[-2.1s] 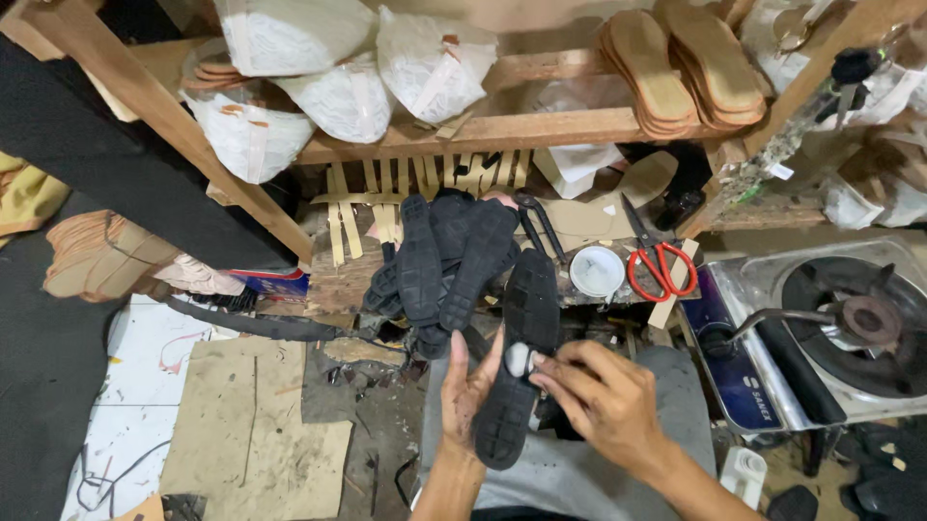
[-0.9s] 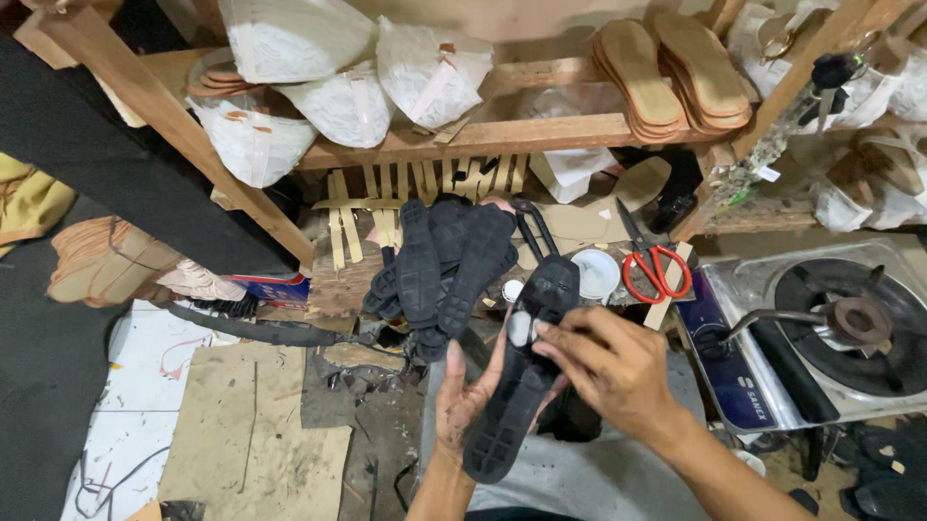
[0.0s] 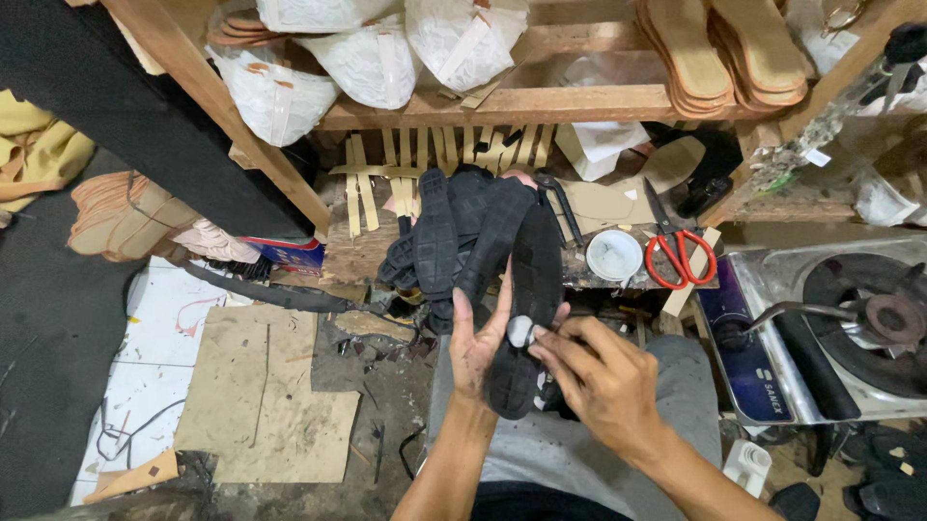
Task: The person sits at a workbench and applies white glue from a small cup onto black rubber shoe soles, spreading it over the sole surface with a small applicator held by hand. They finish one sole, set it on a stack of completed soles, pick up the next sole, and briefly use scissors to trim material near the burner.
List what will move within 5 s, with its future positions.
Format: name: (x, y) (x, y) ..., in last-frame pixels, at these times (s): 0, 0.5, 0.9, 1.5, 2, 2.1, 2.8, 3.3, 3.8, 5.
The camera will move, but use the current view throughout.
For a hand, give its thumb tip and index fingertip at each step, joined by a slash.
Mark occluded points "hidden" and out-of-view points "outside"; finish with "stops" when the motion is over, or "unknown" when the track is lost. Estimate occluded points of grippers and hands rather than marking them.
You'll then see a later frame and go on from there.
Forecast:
black rubber sole: (527, 307) (511, 291) (502, 295) (514, 303) (526, 307) (527, 310) (533, 305) (524, 324) (526, 371) (515, 374)
glue brush with wooden handle: (536, 334) (509, 387) (529, 373) (546, 343) (547, 353) (551, 354) (525, 378) (534, 384) (580, 308) (630, 302)
left hand: (449, 290)/(520, 257) (441, 276)/(505, 239) (434, 273)/(498, 241) (442, 278)/(516, 256) (438, 284)/(531, 264) (436, 290)/(527, 270) (446, 282)/(533, 265) (440, 297)/(528, 277) (448, 326)/(532, 298) (449, 323)/(515, 304)
right hand: (528, 370)/(534, 349) (514, 402)/(517, 376) (526, 396)/(531, 375) (541, 372)/(551, 357) (557, 361)/(566, 345) (558, 356)/(570, 345) (533, 384)/(546, 371) (540, 403)/(539, 385) (571, 332)/(584, 318) (619, 323)/(616, 295)

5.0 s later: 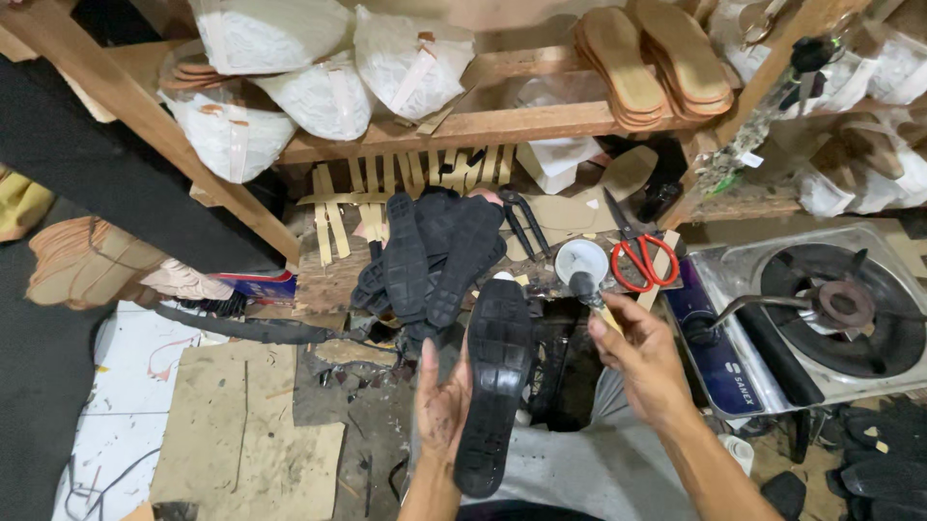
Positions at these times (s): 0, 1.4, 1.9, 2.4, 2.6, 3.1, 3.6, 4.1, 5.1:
black rubber sole: (406, 258) hidden (402, 353) (434, 396) (447, 392) (510, 330) (518, 321) (516, 316) (503, 314)
glue brush with wooden handle: (598, 305) outside (711, 359) (590, 266) (586, 271) (556, 306) (526, 345) (514, 369) (531, 379)
right hand: (590, 326)/(585, 300) outside (727, 369)/(720, 347) (573, 262)/(574, 255) (573, 264)/(575, 263) (565, 318)/(565, 300) (537, 361)/(535, 345) (529, 389)/(529, 369) (550, 386)/(548, 365)

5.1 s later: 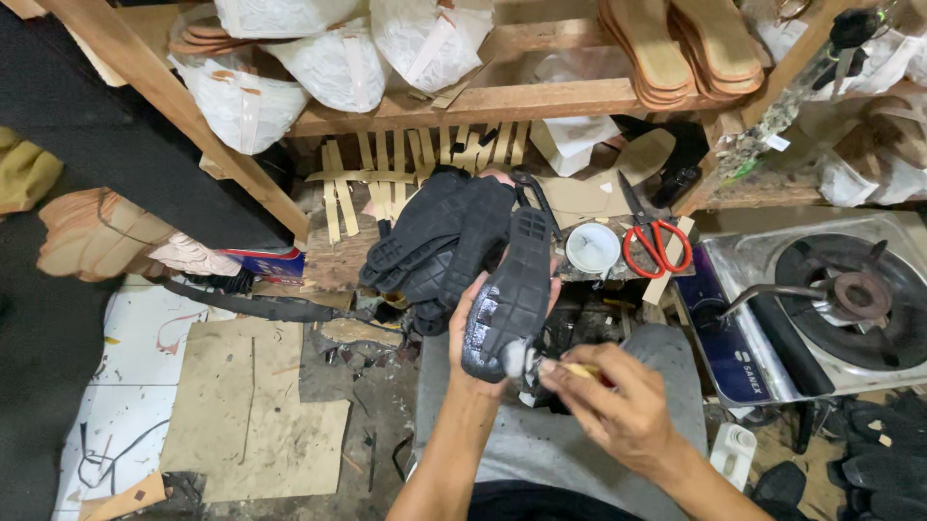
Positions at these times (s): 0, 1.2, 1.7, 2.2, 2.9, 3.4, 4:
black rubber sole: (513, 297) (521, 338) (523, 342) (526, 357) (522, 370) (516, 370) (506, 370)
glue brush with wooden handle: (539, 363) (551, 329) (539, 342) (557, 323) (561, 306) (587, 276) (580, 287)
left hand: (482, 275)/(515, 244) (464, 282)/(528, 250) (454, 285)/(533, 252) (456, 291)/(548, 265) (449, 303)/(551, 284) (438, 310)/(534, 281) (426, 309)/(520, 283)
right hand: (558, 370)/(557, 349) (554, 351)/(558, 334) (548, 358)/(550, 339) (569, 343)/(570, 323) (579, 315)/(581, 293) (596, 294)/(602, 275) (583, 320)/(589, 301)

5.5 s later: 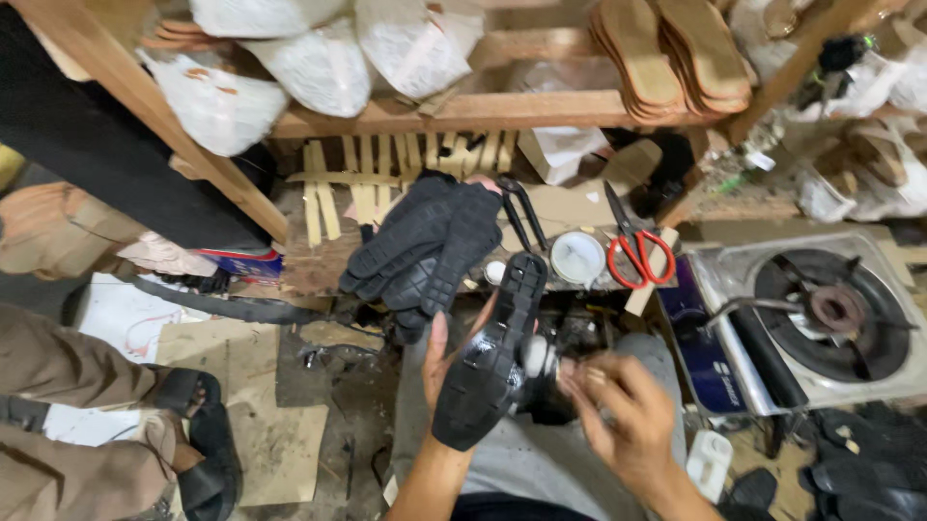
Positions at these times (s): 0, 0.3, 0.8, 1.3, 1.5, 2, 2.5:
black rubber sole: (492, 355) (488, 343) (495, 331) (516, 342) (511, 343) (522, 369) (503, 365)
glue brush with wooden handle: (558, 365) (531, 411) (516, 424) (555, 346) (521, 412) (591, 296) (539, 373)
left hand: (437, 313)/(506, 290) (432, 308)/(501, 282) (446, 297)/(504, 271) (462, 299)/(525, 276) (458, 303)/(526, 282) (452, 323)/(534, 310) (444, 324)/(514, 304)
right hand: (567, 389)/(573, 376) (544, 417)/(550, 401) (535, 418)/(539, 405) (551, 393)/(555, 384) (544, 403)/(544, 395) (584, 332)/(590, 322) (544, 389)/(546, 377)

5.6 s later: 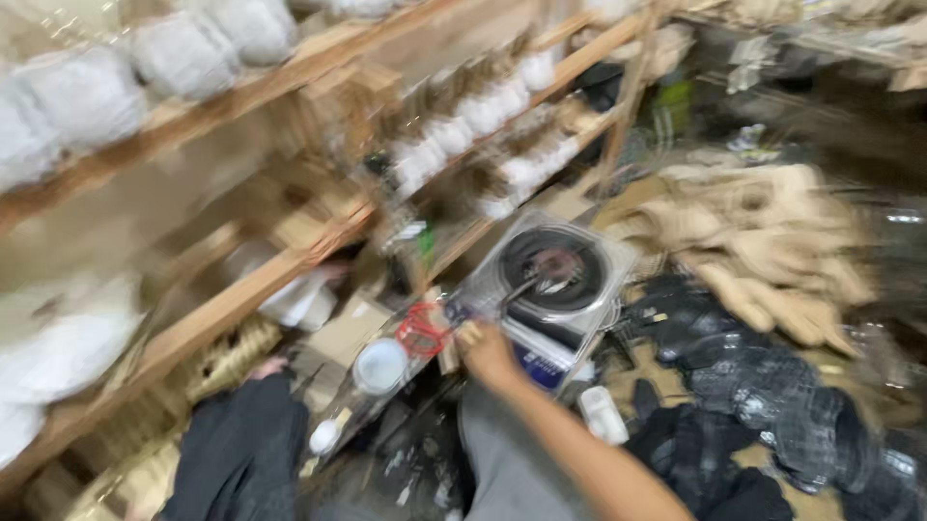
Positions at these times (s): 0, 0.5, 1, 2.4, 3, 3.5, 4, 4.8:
black rubber sole: (272, 446) (272, 446) (272, 446) (256, 443) outside outside outside outside
glue brush with wooden handle: (463, 327) (427, 327) (514, 344) (529, 371) (541, 363) (539, 363) (508, 409) (399, 353)
red-handled scissors: (417, 327) (409, 321) (489, 331) (562, 259) (562, 259) (562, 259) (562, 259) hidden
right hand: (443, 331)/(450, 331) (416, 330)/(421, 317) (499, 348)/(508, 331) (512, 365)/(518, 380) (524, 359)/(528, 362) (525, 373)/(529, 372) (495, 417)/(499, 409) (392, 354)/(386, 345)

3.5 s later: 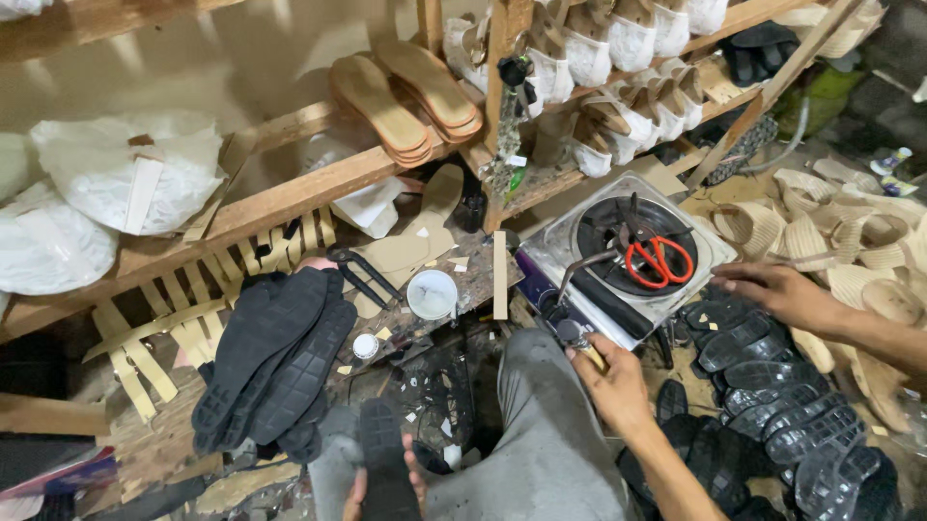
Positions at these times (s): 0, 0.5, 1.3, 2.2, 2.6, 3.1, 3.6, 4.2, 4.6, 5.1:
black rubber sole: (387, 475) (384, 498) (378, 494) (409, 389) (415, 384) (420, 374) (392, 371) (385, 368) (388, 378) (369, 440)
glue brush with wooden handle: (588, 349) (541, 382) (451, 295) (427, 403) (422, 408) (421, 430) (431, 448) (438, 411) (445, 394) (449, 288)
left hand: (360, 460)/(404, 402) (350, 473)/(387, 427) (341, 496)/(358, 460) (385, 386)/(385, 341) (388, 379)/(388, 333) (391, 373)/(390, 329) (365, 372)/(363, 324) (351, 369)/(354, 322) (352, 376)/(364, 326) (339, 429)/(345, 367)
right hand: (570, 354)/(574, 354) (526, 386)/(530, 379) (444, 294)/(440, 283) (427, 406)/(421, 382) (430, 425)/(421, 406) (437, 451)/(430, 432) (438, 465)/(430, 448) (446, 436)/(442, 417) (450, 422)/(446, 404) (437, 288)/(439, 275)

